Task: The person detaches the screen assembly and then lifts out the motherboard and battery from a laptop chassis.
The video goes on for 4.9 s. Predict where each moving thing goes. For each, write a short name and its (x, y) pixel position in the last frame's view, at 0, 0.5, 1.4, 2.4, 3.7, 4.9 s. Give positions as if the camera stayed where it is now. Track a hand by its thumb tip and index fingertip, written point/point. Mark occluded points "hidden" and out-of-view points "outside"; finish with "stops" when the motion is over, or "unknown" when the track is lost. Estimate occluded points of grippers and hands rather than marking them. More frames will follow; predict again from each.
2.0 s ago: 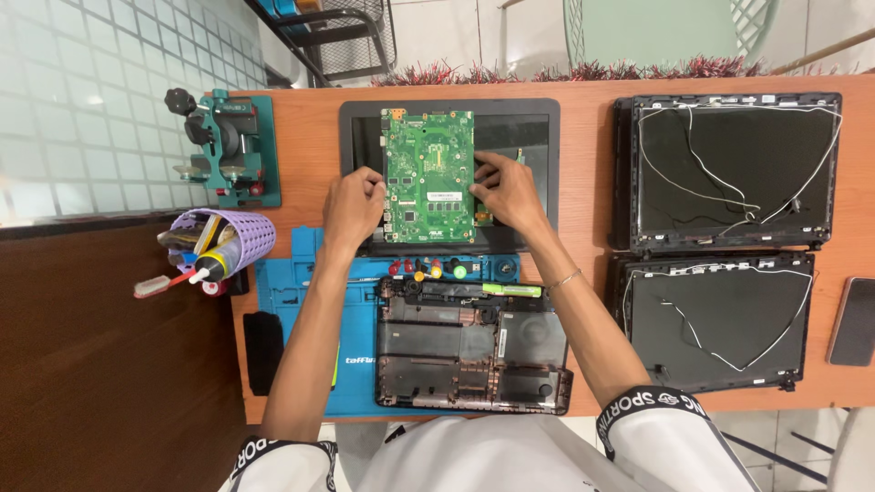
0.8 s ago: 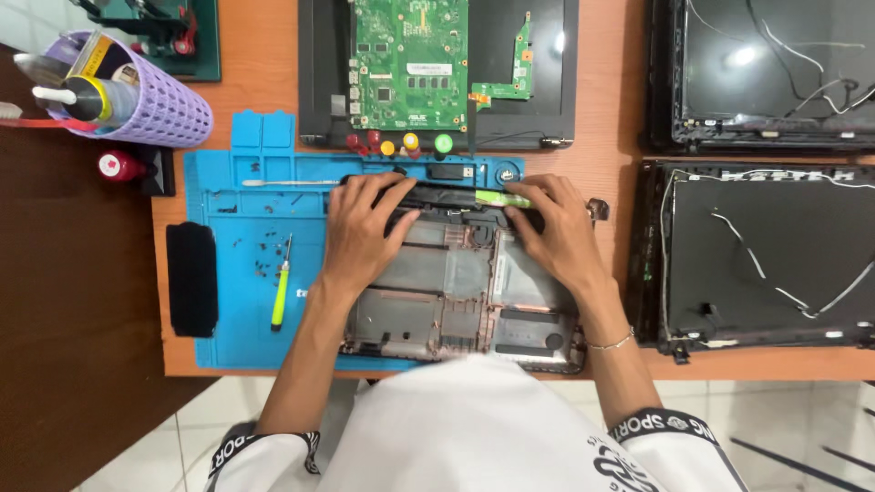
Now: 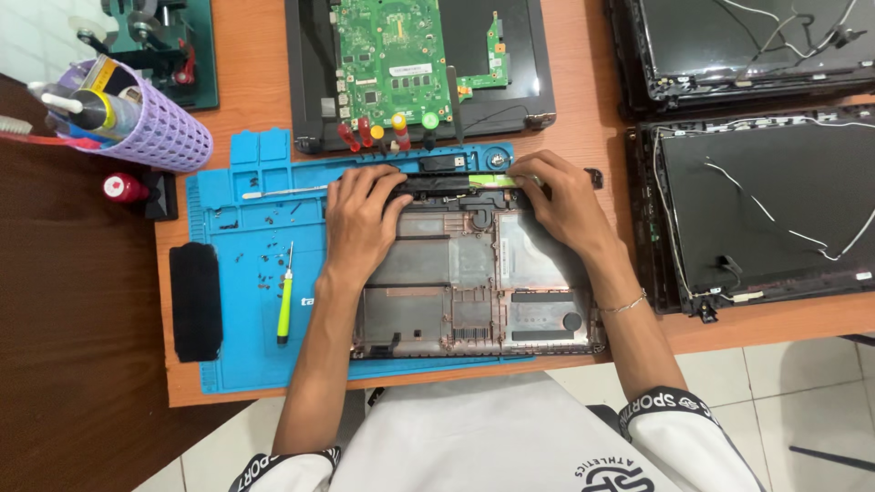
left hand: (409, 199)/(402, 177) (392, 205)/(399, 172) (391, 193)/(393, 174) (387, 189)/(390, 172) (385, 175)/(384, 158) (377, 180)/(376, 170)

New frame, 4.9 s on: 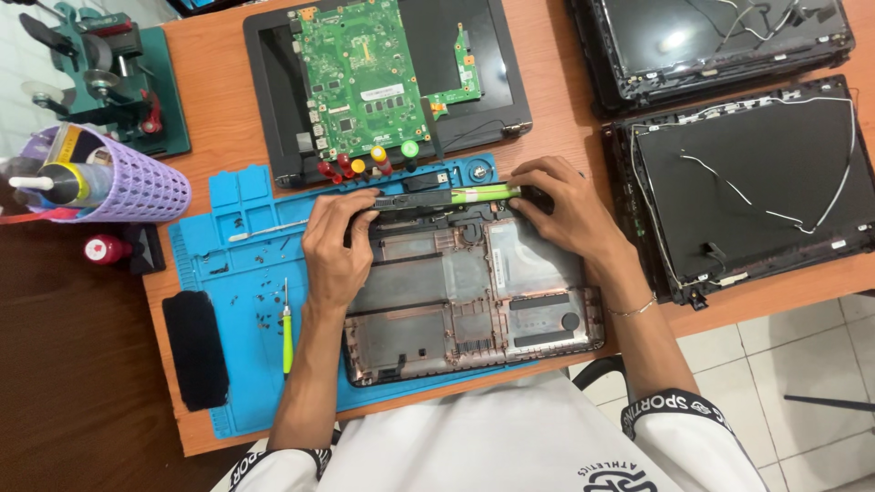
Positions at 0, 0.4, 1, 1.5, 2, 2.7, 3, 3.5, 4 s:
black and green laptop battery: (446, 198) (441, 195) (433, 187) (417, 154) (417, 33) (418, 7) outside (443, 18) (442, 25)
left hand: (371, 209)/(370, 200) (369, 207)/(362, 199) (354, 205)/(346, 194) (325, 181)/(311, 170) (320, 44)/(313, 26) outside outside outside outside
right hand: (514, 205)/(513, 183) (513, 200)/(511, 177) (512, 186)/(512, 165) (512, 149)/(511, 125) (516, 43)/(510, 29) (506, 40)/(500, 37) (483, 54)/(474, 28) (469, 71)/(467, 40) (475, 56)/(478, 27)

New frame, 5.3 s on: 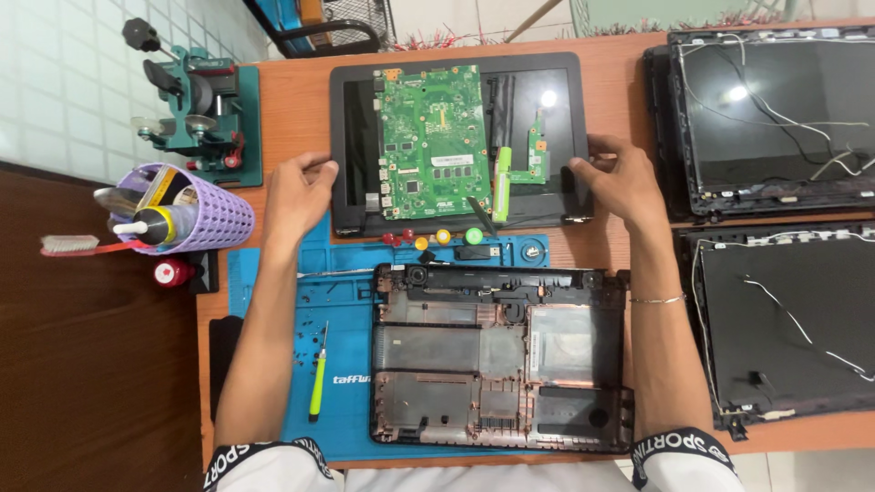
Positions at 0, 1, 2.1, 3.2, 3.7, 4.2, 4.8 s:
left hand: (330, 164)/(326, 155) (338, 175)/(326, 157) (502, 246)/(502, 244) (435, 246)/(442, 241) (413, 239)/(411, 235) (328, 211)/(326, 194) (327, 205)/(325, 190)
right hand: (573, 164)/(588, 138) (575, 170)/(588, 141) (503, 253)/(502, 238) (545, 245)/(540, 223) (559, 241)/(553, 219) (619, 193)/(601, 189) (616, 193)/(587, 191)

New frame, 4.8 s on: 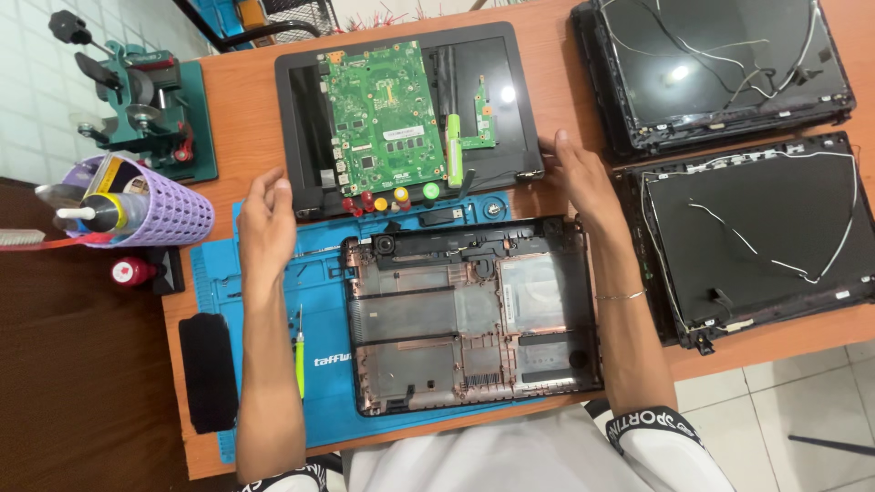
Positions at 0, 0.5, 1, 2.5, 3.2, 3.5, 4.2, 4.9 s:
laptop bottom chassis: (472, 316) (472, 316) (472, 316) (480, 320) (470, 310) (466, 310) (463, 307) (455, 311)
left hand: (282, 181)/(280, 168) (290, 184)/(284, 171) (290, 196)/(275, 178) (356, 316)/(344, 301) (349, 306)/(339, 293) (346, 308)/(335, 294) (314, 319)/(322, 329) (98, 377)/(94, 366)
right hand: (565, 130)/(540, 137) (563, 137)/(546, 141) (570, 165)/(566, 156) (586, 245)/(594, 218) (573, 243)/(582, 218) (568, 244)/(575, 224) (537, 253)/(539, 264) (250, 301)/(236, 273)

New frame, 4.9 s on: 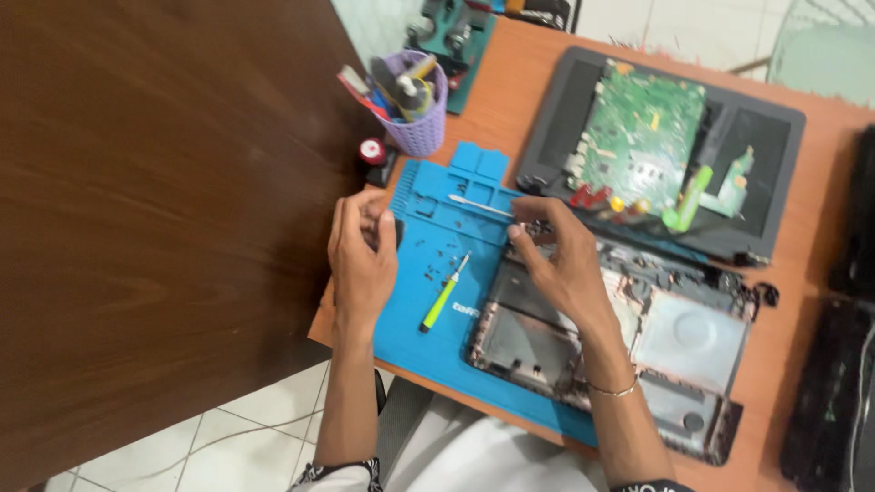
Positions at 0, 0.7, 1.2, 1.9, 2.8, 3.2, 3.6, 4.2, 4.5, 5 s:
laptop bottom chassis: (611, 344) (611, 344) (611, 344) (611, 344) (611, 344) (621, 344) (620, 337) stops
red toothbrush: (364, 96) (405, 129) (385, 154) (521, 279) (564, 287) (567, 267) (597, 278) (616, 288) (636, 296) (631, 292)
left hand: (389, 211)/(385, 204) (393, 128)/(386, 120) (372, 146)/(365, 135) (537, 291)/(547, 275) (564, 302)/(575, 287) (570, 273)/(580, 262) (609, 271)/(609, 265) (623, 276)/(635, 269) (633, 280)/(661, 273) (632, 279)/(655, 274)
right hand: (513, 228)/(517, 204) (471, 198)/(479, 156) (486, 207)/(490, 171) (640, 327)/(649, 303) (667, 328)/(684, 299) (662, 332)/(688, 293) (706, 315)/(738, 290) (723, 319)/(736, 293) stops

